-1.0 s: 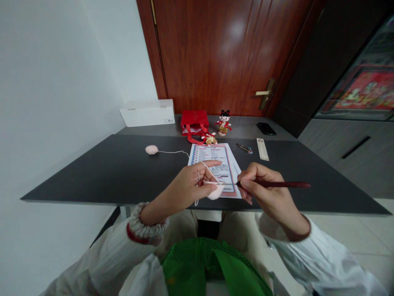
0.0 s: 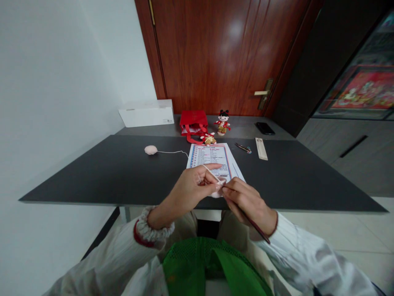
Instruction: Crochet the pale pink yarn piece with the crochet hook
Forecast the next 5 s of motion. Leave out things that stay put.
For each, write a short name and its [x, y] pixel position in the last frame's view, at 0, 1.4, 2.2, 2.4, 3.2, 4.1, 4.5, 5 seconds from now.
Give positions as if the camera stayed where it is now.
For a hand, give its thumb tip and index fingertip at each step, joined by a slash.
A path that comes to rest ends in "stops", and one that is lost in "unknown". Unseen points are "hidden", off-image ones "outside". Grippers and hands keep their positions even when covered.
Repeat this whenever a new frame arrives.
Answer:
crochet hook with dark red handle: [245, 215] [261, 194] [236, 215] [253, 197] [255, 193] [263, 197] [248, 217] [239, 214]
pale pink crocheted piece: [217, 190] [212, 193] [218, 192] [217, 193] [207, 212] [213, 187] [218, 187] [216, 189]
left hand: [222, 188]/[219, 189] [216, 191]/[219, 186] [225, 186]/[226, 169] [219, 188]/[224, 171] [212, 207]/[226, 193] [216, 185]/[214, 186] [222, 186]/[221, 188] [221, 185]/[218, 185]
right hand: [227, 198]/[220, 203] [237, 191]/[242, 200] [224, 199]/[220, 199] [233, 193]/[235, 192] [242, 199]/[242, 196] [235, 189]/[239, 196] [227, 198]/[221, 201] [226, 198]/[218, 201]

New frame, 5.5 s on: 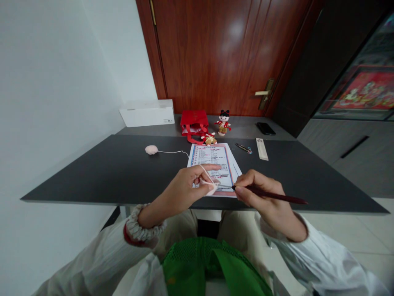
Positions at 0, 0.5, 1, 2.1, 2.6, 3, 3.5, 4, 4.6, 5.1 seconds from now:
crochet hook with dark red handle: [262, 193] [258, 184] [243, 210] [256, 190] [264, 191] [265, 198] [245, 215] [248, 221] [252, 179] [247, 214]
pale pink crocheted piece: [211, 190] [212, 192] [218, 190] [206, 209] [212, 189] [212, 187] [215, 193] [211, 185] [212, 190] [217, 195]
left hand: [215, 187]/[212, 189] [217, 190]/[216, 188] [225, 183]/[225, 165] [211, 204]/[225, 193] [217, 185]/[219, 178] [216, 184]/[214, 186] [222, 189]/[220, 184] [217, 182]/[214, 184] [218, 188]/[216, 184] [221, 187]/[226, 172]
right hand: [236, 191]/[239, 197] [238, 181]/[247, 189] [226, 192]/[225, 192] [243, 194]/[246, 193] [239, 187]/[243, 192] [237, 189]/[240, 195] [225, 198]/[218, 201] [229, 200]/[223, 205] [234, 179]/[241, 186] [226, 198]/[223, 199]

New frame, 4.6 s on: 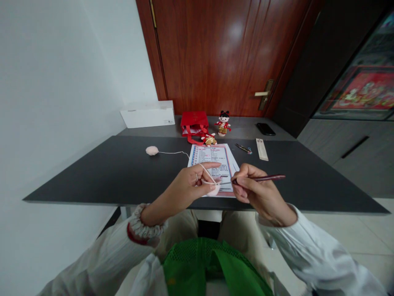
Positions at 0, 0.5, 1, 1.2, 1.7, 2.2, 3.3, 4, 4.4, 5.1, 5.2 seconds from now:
crochet hook with dark red handle: [252, 179] [248, 214] [261, 194] [262, 196] [248, 182] [264, 194] [250, 221] [252, 190] [254, 200] [261, 193] [262, 193]
pale pink crocheted piece: [213, 190] [217, 195] [210, 201] [208, 208] [211, 196] [212, 188] [210, 185] [216, 188] [215, 193] [208, 207] [208, 210]
left hand: [218, 188]/[217, 184] [222, 187]/[227, 172] [214, 197]/[224, 179] [212, 203]/[225, 188] [217, 194]/[221, 185] [216, 185]/[215, 184] [216, 184]/[213, 185] [221, 186]/[219, 183] [220, 187]/[226, 171] [213, 203]/[225, 188] [214, 207]/[226, 193]
right hand: [235, 179]/[241, 186] [227, 198]/[224, 199] [240, 197]/[242, 195] [241, 200]/[244, 198] [239, 182]/[243, 186] [238, 188]/[241, 194] [229, 201]/[224, 208] [230, 185]/[232, 189] [231, 195]/[231, 193] [243, 200]/[244, 197] [243, 202]/[245, 199]

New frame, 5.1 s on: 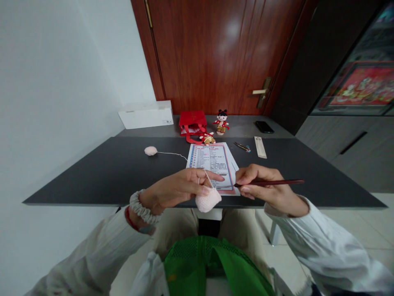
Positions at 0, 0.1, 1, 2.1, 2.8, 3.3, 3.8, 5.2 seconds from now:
crochet hook with dark red handle: [260, 183] [261, 183] [263, 187] [244, 207] [256, 177] [240, 205] [254, 180] [261, 185]
pale pink crocheted piece: [207, 200] [207, 202] [211, 182] [209, 178] [208, 184] [215, 182] [210, 187] [210, 183]
left hand: [212, 195]/[224, 181] [213, 198]/[225, 186] [215, 179]/[213, 180] [216, 175]/[212, 178] [213, 181]/[211, 183] [220, 176]/[217, 179] [215, 182]/[221, 170] [214, 179]/[212, 181]
right hand: [241, 192]/[243, 189] [242, 193]/[243, 190] [235, 182]/[239, 188] [226, 191]/[219, 196] [236, 173]/[244, 181] [222, 187]/[220, 188] [236, 182]/[238, 181] [234, 180]/[237, 187]

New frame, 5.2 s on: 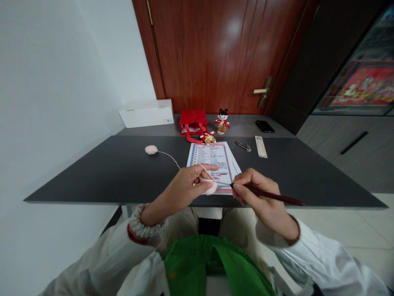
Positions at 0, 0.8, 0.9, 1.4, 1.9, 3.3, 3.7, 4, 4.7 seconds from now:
crochet hook with dark red handle: [260, 192] [242, 210] [241, 210] [241, 215] [256, 191] [258, 188] [255, 187] [257, 188] [256, 185]
pale pink crocheted piece: [211, 188] [214, 193] [214, 192] [211, 183] [208, 182] [209, 196] [206, 206] stops
left hand: [214, 185]/[212, 187] [219, 188]/[221, 175] [219, 187]/[221, 173] [217, 180]/[214, 184] [214, 180]/[212, 183] [212, 191]/[222, 176] [209, 201]/[223, 189] [206, 200]/[222, 187] [211, 202]/[224, 191]
right hand: [234, 187]/[237, 193] [225, 196]/[218, 200] [224, 196]/[218, 200] [224, 193]/[221, 202] [231, 184]/[235, 191] [237, 190]/[237, 189] [240, 192]/[240, 191] [238, 196]/[240, 192] [240, 190]/[242, 189]

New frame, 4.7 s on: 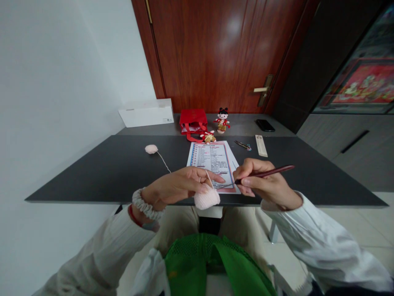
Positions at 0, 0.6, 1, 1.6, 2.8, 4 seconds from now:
crochet hook with dark red handle: [256, 176] [254, 170] [260, 179] [244, 200] [260, 189] [255, 178]
pale pink crocheted piece: [207, 198] [212, 182] [211, 180] [216, 173] [210, 179] [212, 183]
left hand: [211, 193]/[225, 184] [217, 179]/[219, 168] [215, 177]/[214, 176] [218, 174]/[217, 177] [215, 177]/[213, 176] [214, 177]/[221, 163]
right hand: [240, 181]/[242, 181] [236, 167]/[243, 174] [234, 175]/[239, 182] [223, 184]/[219, 188] [236, 184]/[238, 190] [236, 180]/[238, 179]

